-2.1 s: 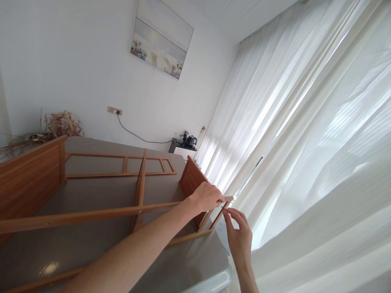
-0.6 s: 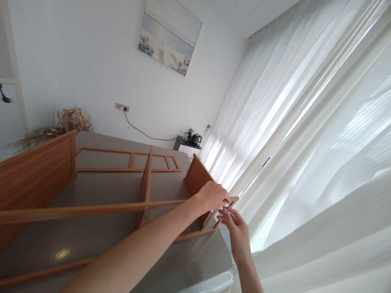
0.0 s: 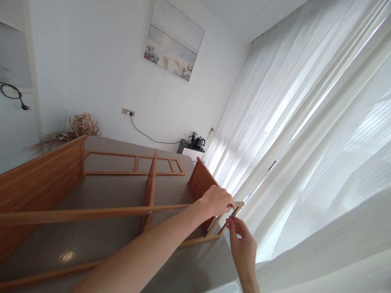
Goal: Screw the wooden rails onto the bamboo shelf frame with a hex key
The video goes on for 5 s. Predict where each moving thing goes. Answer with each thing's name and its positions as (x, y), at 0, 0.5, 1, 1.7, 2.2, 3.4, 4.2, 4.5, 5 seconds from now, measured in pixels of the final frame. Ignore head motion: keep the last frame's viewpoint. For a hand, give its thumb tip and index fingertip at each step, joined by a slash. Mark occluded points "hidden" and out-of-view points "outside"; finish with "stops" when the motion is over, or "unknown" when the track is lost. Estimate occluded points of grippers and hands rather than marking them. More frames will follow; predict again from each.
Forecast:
left hand: (233, 206)/(234, 207) (232, 206)/(235, 207) (231, 205)/(236, 205) (231, 207)/(226, 208) (233, 206)/(234, 208) stops
right hand: (229, 220)/(229, 220) (233, 220)/(231, 217) (238, 221)/(236, 214) (237, 220)/(234, 215) (236, 220)/(233, 216) (226, 221)/(225, 220) (233, 223)/(231, 219) (236, 224)/(233, 217) (230, 222)/(228, 219)

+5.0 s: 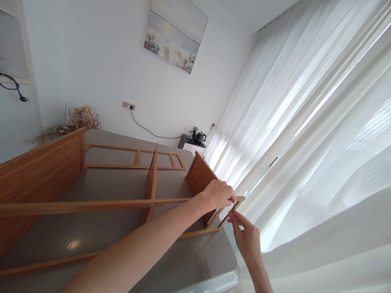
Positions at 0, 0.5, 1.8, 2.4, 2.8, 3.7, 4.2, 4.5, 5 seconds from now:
right hand: (231, 216)/(229, 213) (227, 213)/(222, 212) (234, 217)/(233, 212) (232, 216)/(231, 211) (236, 219)/(234, 213) (245, 221)/(238, 210) (238, 219)/(233, 215) (232, 217)/(226, 213) (231, 217)/(227, 215)

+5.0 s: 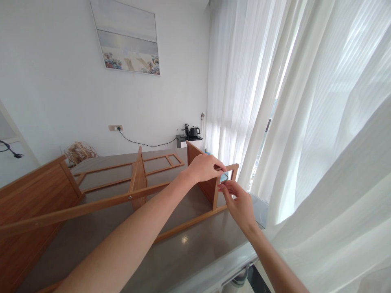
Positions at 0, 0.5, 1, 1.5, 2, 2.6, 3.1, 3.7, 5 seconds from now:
right hand: (222, 185)/(220, 186) (231, 184)/(228, 184) (231, 183)/(227, 181) (225, 184)/(223, 185) (217, 180)/(215, 182) (217, 181)/(215, 185) (218, 183)/(217, 187) (225, 185)/(223, 184) (222, 184)/(220, 187)

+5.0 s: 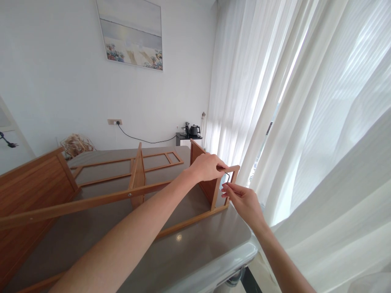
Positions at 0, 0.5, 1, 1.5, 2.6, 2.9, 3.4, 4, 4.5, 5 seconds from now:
right hand: (224, 185)/(221, 188) (220, 179)/(216, 181) (223, 185)/(219, 186) (230, 186)/(229, 188) (237, 186)/(230, 185) (237, 185)/(231, 186) (221, 181)/(219, 183) (225, 184)/(224, 184) (233, 184)/(229, 182) (235, 183)/(230, 180)

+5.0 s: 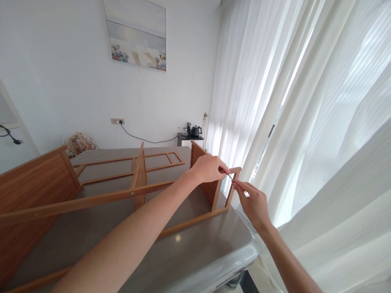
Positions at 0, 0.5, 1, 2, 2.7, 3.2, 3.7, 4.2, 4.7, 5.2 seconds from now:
right hand: (236, 185)/(231, 182) (235, 185)/(230, 182) (222, 183)/(220, 185) (234, 185)/(229, 182) (222, 183)/(220, 186) (225, 187)/(223, 187) (230, 186)/(228, 185) (225, 186)/(224, 188) (220, 184)/(218, 188) (227, 186)/(224, 187)

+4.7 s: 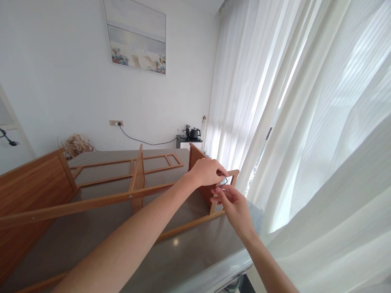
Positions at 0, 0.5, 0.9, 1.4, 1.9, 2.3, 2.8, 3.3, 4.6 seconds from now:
right hand: (218, 187)/(216, 190) (225, 188)/(222, 190) (228, 188)/(225, 188) (220, 187)/(218, 190) (220, 189)/(217, 191) (224, 189)/(222, 190) (227, 188)/(224, 191) (222, 188)/(220, 192) (225, 189)/(223, 191)

